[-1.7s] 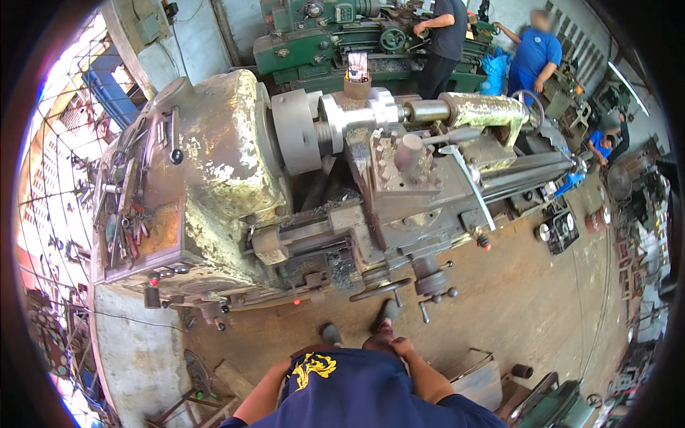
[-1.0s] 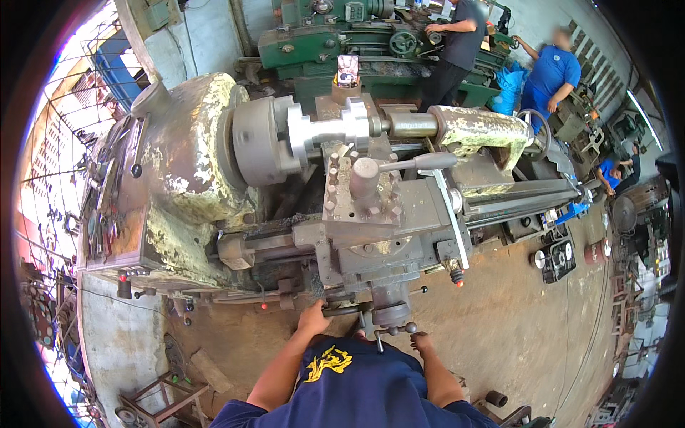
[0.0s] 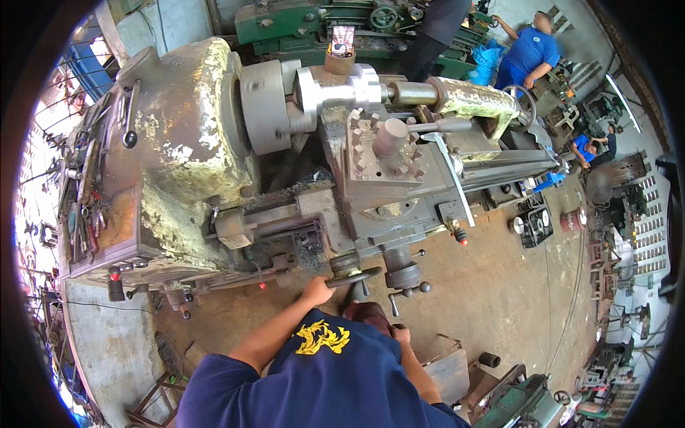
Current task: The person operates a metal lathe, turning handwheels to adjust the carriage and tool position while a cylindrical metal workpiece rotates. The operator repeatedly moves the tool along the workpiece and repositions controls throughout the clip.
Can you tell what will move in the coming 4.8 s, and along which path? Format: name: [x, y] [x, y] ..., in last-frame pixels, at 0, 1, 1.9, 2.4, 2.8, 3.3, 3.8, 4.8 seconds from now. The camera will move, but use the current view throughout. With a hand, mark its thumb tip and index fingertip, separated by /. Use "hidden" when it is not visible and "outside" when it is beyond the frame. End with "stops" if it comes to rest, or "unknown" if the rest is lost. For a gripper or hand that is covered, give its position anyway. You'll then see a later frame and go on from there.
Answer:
dark round carriage handwheel: [353, 277] [344, 285] stops
right hand: [388, 327]/[391, 327] [418, 258]/[420, 257] [426, 252]/[419, 253] stops

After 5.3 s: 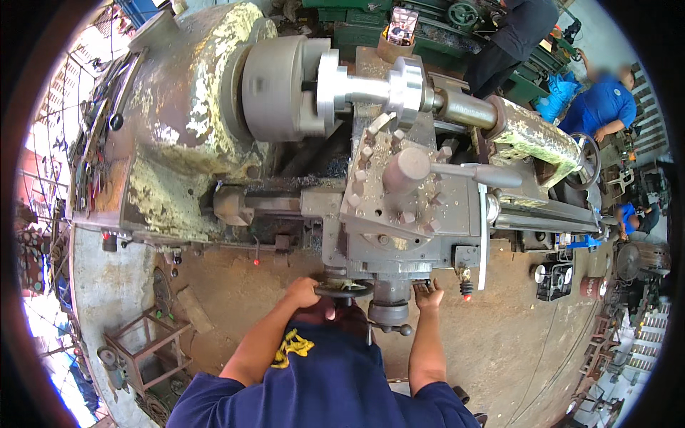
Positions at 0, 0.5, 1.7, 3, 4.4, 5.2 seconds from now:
right hand: [436, 278]/[427, 278] [436, 281]/[428, 280] [479, 281]/[475, 284] [480, 273]/[472, 281] [484, 273]/[478, 277] [488, 281]/[476, 278]

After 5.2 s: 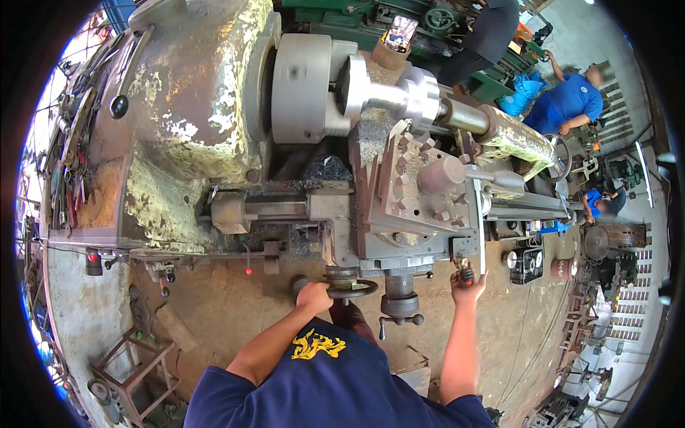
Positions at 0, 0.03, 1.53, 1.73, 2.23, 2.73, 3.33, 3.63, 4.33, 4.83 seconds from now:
left hand: [329, 299]/[328, 290] [328, 299]/[328, 291] [326, 301]/[326, 293] [326, 300]/[326, 292] [328, 300]/[325, 292] [328, 301]/[327, 289] [329, 297]/[316, 287] [366, 327]/[351, 317] [395, 314]/[401, 304] [382, 311]/[388, 308]
right hand: [477, 268]/[466, 266] [479, 273]/[465, 268] [384, 316]/[418, 301] [391, 319]/[414, 297] [406, 314]/[402, 301] [403, 314]/[403, 304] [390, 314]/[415, 299] [386, 326]/[417, 304] [409, 327]/[419, 318] [402, 318]/[405, 302]

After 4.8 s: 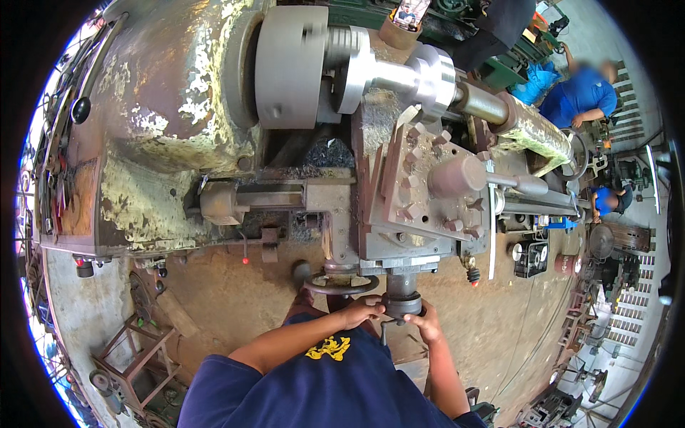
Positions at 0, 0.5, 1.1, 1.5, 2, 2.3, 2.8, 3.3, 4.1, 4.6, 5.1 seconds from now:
left hand: [383, 307]/[389, 304] [398, 310]/[399, 301] [382, 308]/[404, 299] [384, 304]/[393, 302] [384, 303]/[389, 298] [408, 312]/[409, 301] [391, 314]/[410, 299] [395, 310]/[404, 298] [382, 301]/[392, 300] [404, 312]/[400, 297] [382, 307]/[400, 294]
right hand: [403, 317]/[407, 299] [374, 336]/[410, 307] [392, 313]/[425, 294] [397, 315]/[417, 285] [376, 320]/[419, 287] [397, 316]/[436, 283] [409, 321]/[412, 292] [404, 322]/[402, 309] [392, 320]/[420, 308] [372, 334]/[384, 324] [400, 322]/[417, 315]

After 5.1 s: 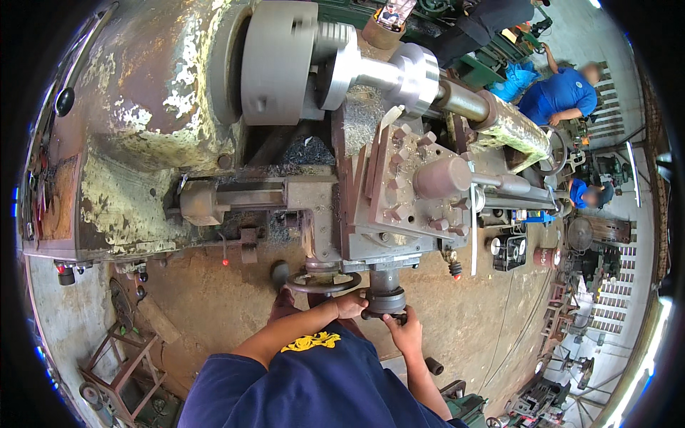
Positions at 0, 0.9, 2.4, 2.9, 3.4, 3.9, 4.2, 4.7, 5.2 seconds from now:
left hand: [366, 304]/[382, 290] [302, 289]/[298, 284] stops
right hand: [385, 318]/[401, 310] [366, 307]/[410, 284] [368, 305]/[408, 283] [385, 311]/[395, 301] [376, 313]/[390, 315] stops

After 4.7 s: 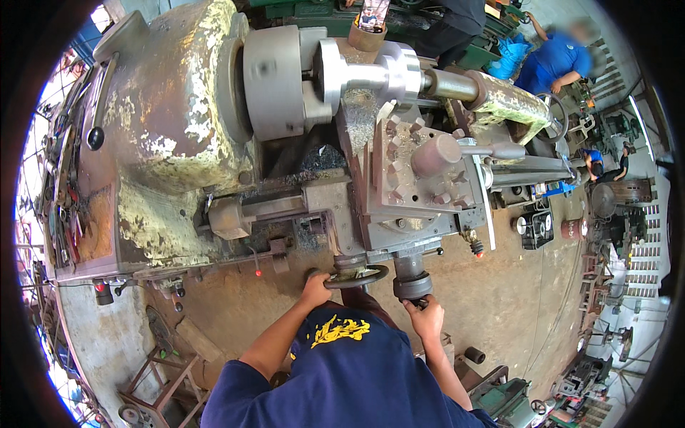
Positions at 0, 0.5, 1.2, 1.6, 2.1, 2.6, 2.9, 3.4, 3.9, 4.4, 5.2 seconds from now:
right hand: [406, 302]/[420, 301] [410, 301]/[423, 301] [412, 300]/[425, 300] [411, 301]/[424, 301] [411, 303]/[421, 301] [421, 308]/[421, 302] [401, 299]/[401, 302] [409, 320]/[408, 322] [423, 307]/[426, 284] [411, 299]/[426, 274] [408, 299]/[429, 274]

